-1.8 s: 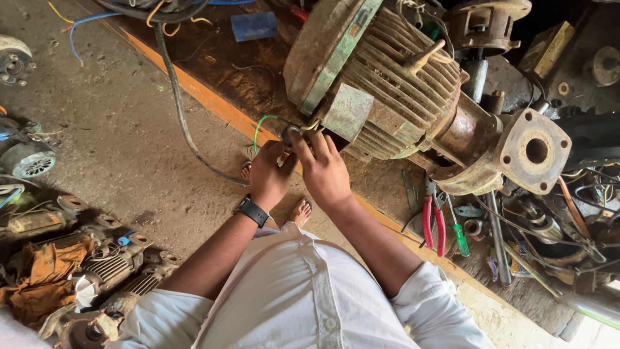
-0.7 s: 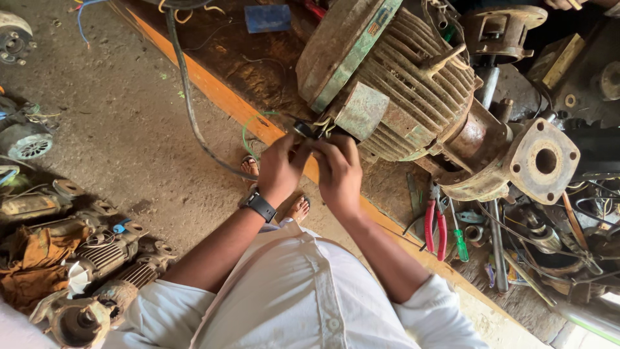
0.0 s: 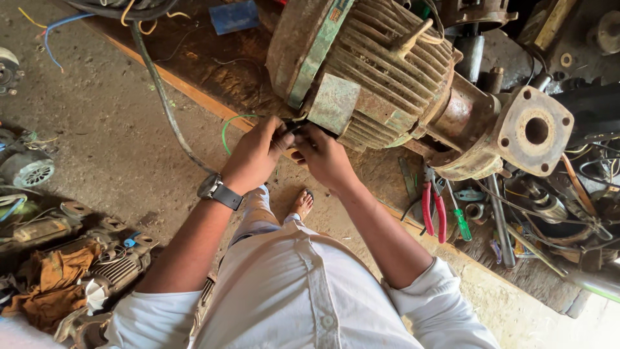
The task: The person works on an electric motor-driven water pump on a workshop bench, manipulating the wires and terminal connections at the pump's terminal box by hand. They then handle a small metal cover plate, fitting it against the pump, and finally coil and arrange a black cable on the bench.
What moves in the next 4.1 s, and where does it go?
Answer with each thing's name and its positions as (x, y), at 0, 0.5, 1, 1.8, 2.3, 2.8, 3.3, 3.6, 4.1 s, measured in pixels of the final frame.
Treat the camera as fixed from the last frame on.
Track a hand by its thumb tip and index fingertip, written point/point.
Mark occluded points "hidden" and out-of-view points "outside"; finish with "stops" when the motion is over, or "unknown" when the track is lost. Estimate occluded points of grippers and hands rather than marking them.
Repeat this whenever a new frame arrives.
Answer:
black electrical tape roll: (294, 136) (302, 141) (303, 132) (289, 127) (289, 131) (291, 135) (310, 141) (307, 132) (286, 122)
left hand: (290, 137)/(279, 130) (292, 153)/(287, 129) (295, 140)/(291, 137) (295, 154)/(292, 144) (290, 138)/(280, 120) (286, 137)/(279, 115) (295, 137)/(294, 128) (301, 143)/(294, 130) (287, 146)/(272, 103)
right hand: (297, 140)/(295, 135) (303, 144)/(306, 142) (308, 142)/(306, 130) (306, 149)/(286, 127) (297, 156)/(306, 130) (297, 145)/(299, 138) (312, 153)/(324, 138) (314, 145)/(322, 127) (297, 141)/(282, 127)

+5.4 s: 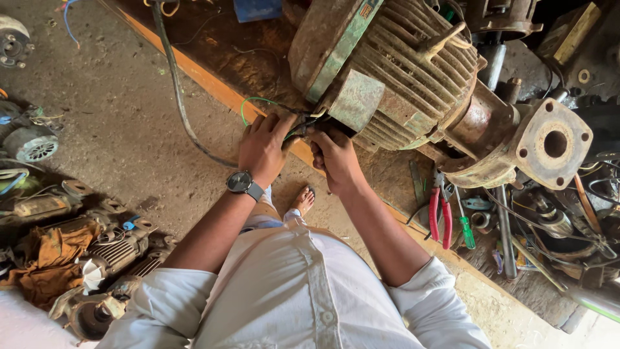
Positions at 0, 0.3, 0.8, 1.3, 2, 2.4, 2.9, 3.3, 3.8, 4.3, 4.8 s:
black electrical tape roll: (309, 133) (306, 133) (316, 137) (319, 126) (298, 113) (297, 111) (299, 113) (297, 112) (296, 112) (296, 115) (298, 122)
left hand: (296, 139)/(293, 113) (294, 134)/(296, 112) (307, 141)/(302, 121) (304, 131)/(301, 124) (306, 136)/(288, 102) (309, 134)/(286, 100) (306, 132)/(285, 100) (298, 131)/(285, 101) (309, 129)/(286, 105) (304, 129)/(283, 108) (307, 128)/(296, 101)
right hand: (312, 131)/(313, 139) (315, 130)/(315, 139) (318, 148)/(309, 149) (321, 131)/(316, 121) (319, 145)/(309, 119) (318, 141)/(319, 124) (313, 153)/(317, 126) (316, 153)/(316, 135) (313, 148)/(317, 126) stops

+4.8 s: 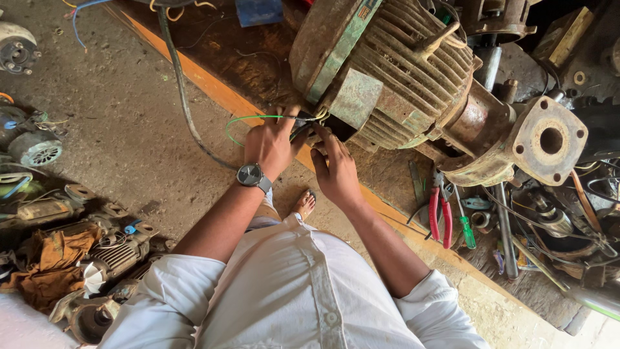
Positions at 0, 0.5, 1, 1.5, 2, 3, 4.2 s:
black electrical tape roll: (298, 123) (303, 135) (322, 140) (302, 117) (297, 116) (308, 132) (290, 120)
left hand: (307, 129)/(296, 102) (302, 146)/(297, 125) (305, 137)/(302, 128) (306, 142)/(297, 107) (295, 144)/(287, 102) (307, 158)/(298, 120) (311, 150)/(303, 141)
right hand: (315, 153)/(318, 125) (309, 151)/(318, 130) (319, 151)/(326, 127) (309, 136)/(303, 121) (307, 145)/(294, 126) (316, 137)/(311, 135) (318, 142)/(297, 121)

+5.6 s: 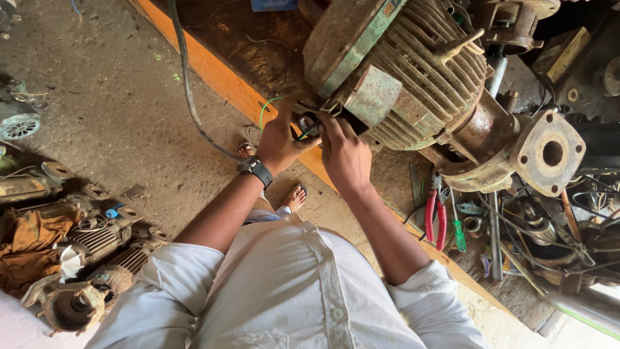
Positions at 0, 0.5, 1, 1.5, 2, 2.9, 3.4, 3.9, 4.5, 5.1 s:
black electrical tape roll: (307, 123) (316, 137) (304, 118) (303, 117) (302, 116) (304, 124) (316, 125) (315, 129) (303, 120) (302, 120)
left hand: (319, 137)/(298, 92) (307, 147)/(304, 106) (309, 143)/(307, 131) (305, 139)/(305, 126) (316, 135)/(296, 104) (316, 134)/(303, 110) (313, 145)/(302, 121) (307, 138)/(303, 130) (313, 146)/(298, 111) (303, 137)/(301, 108)
right hand: (324, 130)/(322, 115) (316, 135)/(328, 125) (313, 127)/(310, 111) (329, 127)/(312, 109) (326, 125)/(316, 107) (326, 125)/(316, 113) (319, 134)/(319, 131) (320, 147)/(318, 128) (329, 137)/(309, 113) (323, 133)/(317, 120)

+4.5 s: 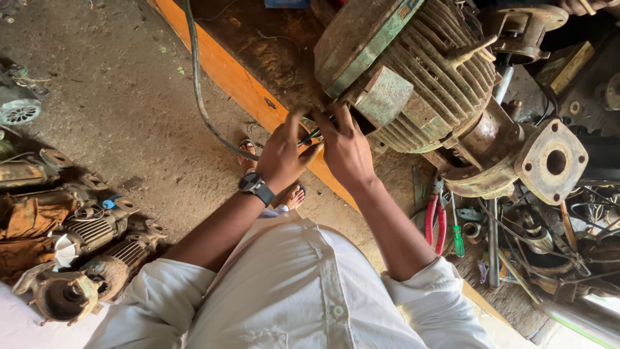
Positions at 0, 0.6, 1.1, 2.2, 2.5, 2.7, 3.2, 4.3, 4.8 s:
black electrical tape roll: (309, 118) (308, 119) (310, 119) (313, 135) (319, 136) (326, 131) (307, 113) (304, 108) (301, 113)
black cable with green and yellow wire leads: (312, 136) (310, 126) (312, 125) (309, 124) (312, 128) (315, 124) (307, 130) (309, 125) (311, 122)
left hand: (317, 145)/(305, 109) (308, 136)/(308, 106) (309, 140)/(313, 106) (294, 137)/(294, 120) (304, 140)/(311, 122) (316, 124)/(311, 125) (312, 135)/(305, 129) (312, 134)/(308, 104) (307, 133)/(310, 108)
right hand: (334, 137)/(316, 112) (328, 132)/(322, 120) (323, 136)/(325, 122) (321, 133)/(314, 132) (324, 136)/(317, 133) (321, 138)/(317, 141) (321, 141)/(317, 117) (314, 144)/(322, 118) (319, 136)/(320, 117)

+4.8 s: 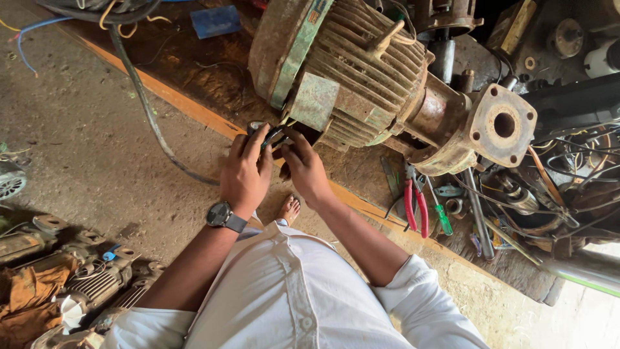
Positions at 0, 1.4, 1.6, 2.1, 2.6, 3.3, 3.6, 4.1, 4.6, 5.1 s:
black electrical tape roll: (258, 130) (262, 130) (261, 129) (265, 122) (267, 134) (280, 147) (284, 149) (290, 152) (269, 142) (258, 129)
black cable with green and yellow wire leads: (272, 136) (271, 142) (271, 140) (272, 139) (271, 143) (273, 144) (277, 141) (284, 136) (268, 153) (275, 142)
left hand: (269, 147)/(265, 123) (271, 147)/(246, 131) (271, 146)/(245, 130) (272, 146)/(256, 110) (276, 159)/(260, 120) (269, 155)/(261, 139) (276, 150)/(269, 140) (285, 136)/(279, 137) (275, 158)/(254, 125) (263, 125)/(249, 111)
right hand: (284, 148)/(283, 129) (285, 151)/(287, 132) (287, 150)/(288, 131) (278, 160)/(279, 135) (278, 147)/(274, 147) (287, 145)/(289, 153) (290, 153)/(297, 150) (289, 164)/(294, 157) (282, 159)/(278, 121) (287, 138)/(279, 125)

